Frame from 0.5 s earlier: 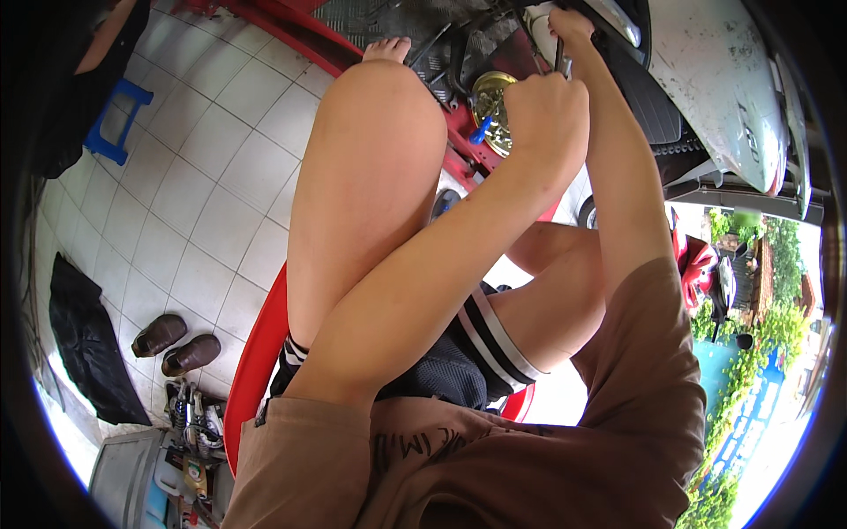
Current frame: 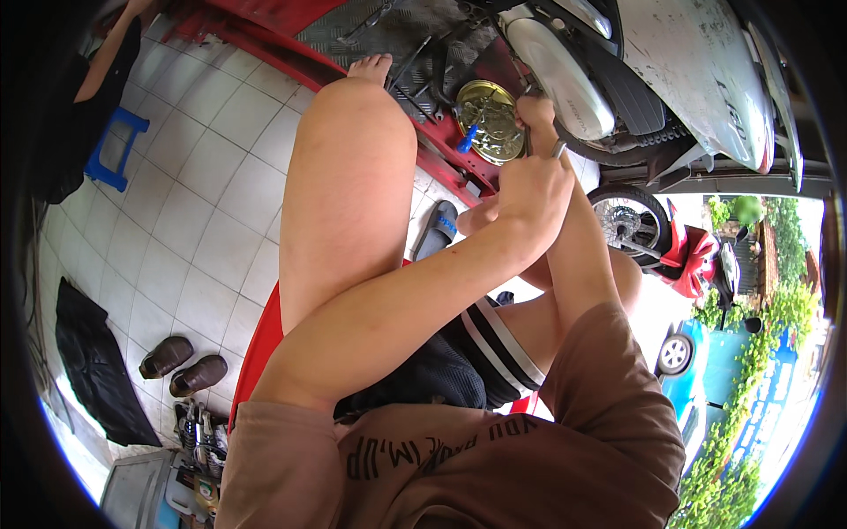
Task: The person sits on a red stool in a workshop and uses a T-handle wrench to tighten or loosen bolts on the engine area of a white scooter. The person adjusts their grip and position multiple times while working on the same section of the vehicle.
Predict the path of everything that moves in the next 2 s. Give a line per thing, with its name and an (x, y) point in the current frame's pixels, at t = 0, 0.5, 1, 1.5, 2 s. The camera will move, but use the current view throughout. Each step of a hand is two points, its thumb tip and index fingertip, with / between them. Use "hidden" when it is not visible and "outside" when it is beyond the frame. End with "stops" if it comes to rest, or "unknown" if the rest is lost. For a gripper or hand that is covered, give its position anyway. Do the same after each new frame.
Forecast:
metal T-handle wrench: (555, 152) (512, 184) (522, 187) (518, 207) (517, 206)
left hand: (538, 195)/(540, 200) (503, 222)/(506, 224) (538, 185)/(538, 186) (511, 215)/(524, 208) (504, 228)/(519, 211)
right hand: (519, 104)/(520, 105) (492, 137)/(493, 137) (534, 138)/(533, 140) (531, 182)/(523, 183) (521, 183)/(515, 180)

